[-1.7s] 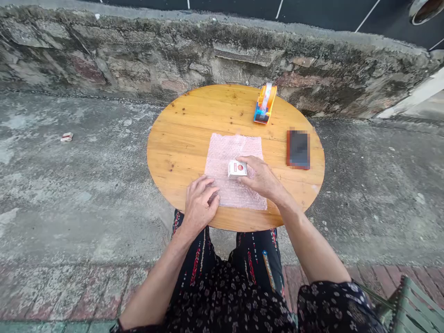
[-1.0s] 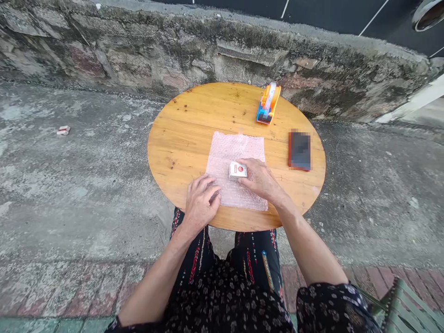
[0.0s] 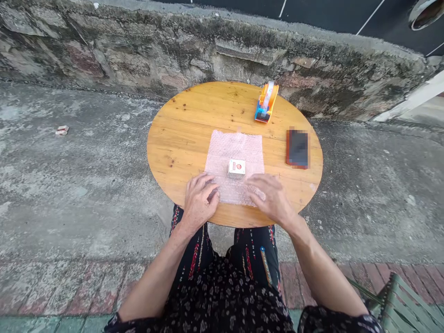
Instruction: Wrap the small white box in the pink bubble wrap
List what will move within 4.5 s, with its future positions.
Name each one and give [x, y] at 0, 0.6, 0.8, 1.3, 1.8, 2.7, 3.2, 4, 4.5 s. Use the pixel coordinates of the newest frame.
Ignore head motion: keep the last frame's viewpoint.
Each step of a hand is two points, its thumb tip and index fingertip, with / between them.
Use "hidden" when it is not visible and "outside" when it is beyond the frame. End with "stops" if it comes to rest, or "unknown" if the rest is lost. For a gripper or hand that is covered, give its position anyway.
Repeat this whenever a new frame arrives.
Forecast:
small white box: [237, 168] [237, 168] [237, 168] [238, 168] [246, 177] [246, 177] [241, 181] [244, 183] [244, 182]
pink bubble wrap sheet: [234, 167] [234, 167] [234, 167] [234, 167] [235, 169] [236, 176] [234, 180] [236, 172] [236, 170]
left hand: [216, 191]/[219, 188] [217, 192]/[220, 188] [216, 192]/[220, 188] [216, 192]/[220, 188] [216, 192]/[220, 188] [229, 205]/[236, 204] [227, 210]/[234, 212] [234, 188]/[236, 190] [236, 182]/[237, 182]
right hand: [246, 191]/[243, 183] [244, 182]/[244, 161] [240, 176]/[238, 156] [242, 176]/[242, 159] [242, 204]/[239, 205] [250, 193]/[248, 187] [243, 186]/[236, 175] [249, 179]/[236, 177] [249, 195]/[244, 176]

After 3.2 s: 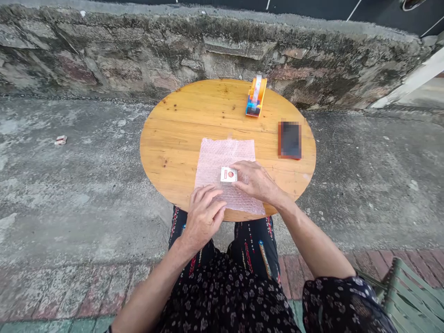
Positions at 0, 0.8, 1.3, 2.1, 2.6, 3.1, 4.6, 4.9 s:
pink bubble wrap sheet: [227, 175] [227, 167] [228, 165] [228, 176] [228, 176] [228, 167] stops
left hand: [221, 205]/[227, 206] [226, 183]/[228, 184] [228, 177]/[229, 177] [221, 205]/[227, 206] [220, 206]/[226, 207] [224, 179]/[227, 181] [228, 174]/[229, 174] [228, 174]/[230, 171]
right hand: [235, 180]/[228, 170] [240, 172]/[227, 172] [240, 188]/[236, 170] [233, 185]/[222, 170] [233, 182]/[222, 167] [249, 181]/[241, 162] [250, 173]/[251, 163] [246, 183]/[240, 178]

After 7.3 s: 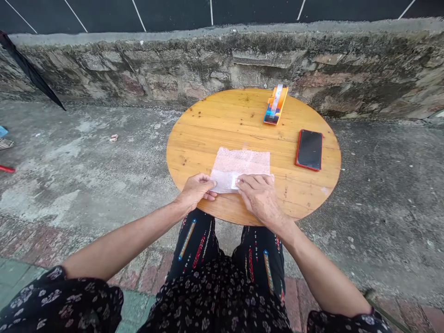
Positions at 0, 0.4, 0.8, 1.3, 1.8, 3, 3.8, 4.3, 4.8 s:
left hand: [220, 182]/[213, 181] [223, 181]/[215, 178] [225, 181]/[222, 182] [227, 178]/[228, 179] [223, 180]/[222, 181] [224, 177]/[222, 179] [224, 176]/[221, 179] [231, 180]/[229, 184] [226, 187]/[237, 187]
right hand: [240, 188]/[235, 186] [240, 188]/[235, 186] [240, 188]/[236, 186] [241, 187]/[238, 187] [236, 189]/[234, 188] [235, 191]/[230, 184] [231, 188]/[227, 178] [234, 189]/[226, 171] [235, 188]/[232, 169]

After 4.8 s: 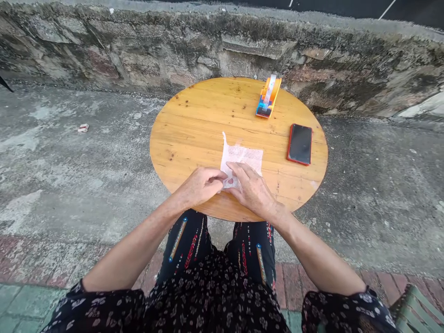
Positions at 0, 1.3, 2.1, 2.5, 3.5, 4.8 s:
left hand: [220, 184]/[231, 184] [226, 191]/[236, 188] [226, 191]/[231, 193] stops
right hand: [229, 185]/[226, 165] [253, 182]/[256, 163] [246, 176]/[246, 173] [247, 181]/[249, 183] [250, 184]/[259, 191] [237, 178]/[243, 175]

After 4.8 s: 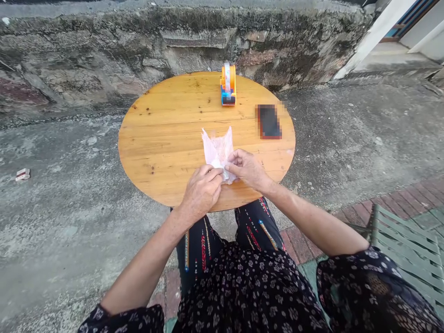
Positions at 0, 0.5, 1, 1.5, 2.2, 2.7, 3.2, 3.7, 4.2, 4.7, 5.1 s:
left hand: [220, 181]/[225, 180] [219, 182]/[224, 177] [217, 184]/[224, 179] [218, 184]/[226, 182] [220, 181]/[226, 177] [211, 174]/[216, 169] [212, 164]/[219, 162] [212, 161]/[217, 162] [216, 155]/[213, 158] [218, 154]/[216, 161] [214, 156]/[211, 164]
right hand: [225, 168]/[229, 163] [223, 168]/[223, 148] [226, 175]/[221, 154] [225, 178]/[217, 157] [226, 178]/[217, 156] [226, 178]/[215, 157] [225, 177]/[214, 164] [225, 179]/[212, 164] [226, 177]/[214, 164] [225, 177]/[211, 165] [225, 177]/[212, 166]

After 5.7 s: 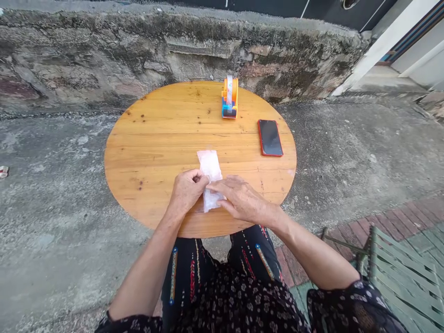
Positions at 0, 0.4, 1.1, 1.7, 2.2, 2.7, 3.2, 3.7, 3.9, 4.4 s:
left hand: [207, 179]/[204, 186] [206, 180]/[204, 187] [200, 181]/[204, 180] [213, 210]/[210, 190] [214, 208]/[218, 196] [213, 209]/[218, 195] [209, 203]/[217, 193] [210, 197]/[218, 188] [211, 195]/[219, 185] [210, 189]/[220, 177]
right hand: [220, 199]/[206, 189] [221, 199]/[205, 189] [221, 198]/[206, 190] [220, 199]/[206, 188] [219, 197]/[206, 184] [219, 198]/[205, 181] [218, 197]/[206, 179] [217, 191]/[209, 177] [216, 188]/[210, 174] [216, 178]/[212, 169]

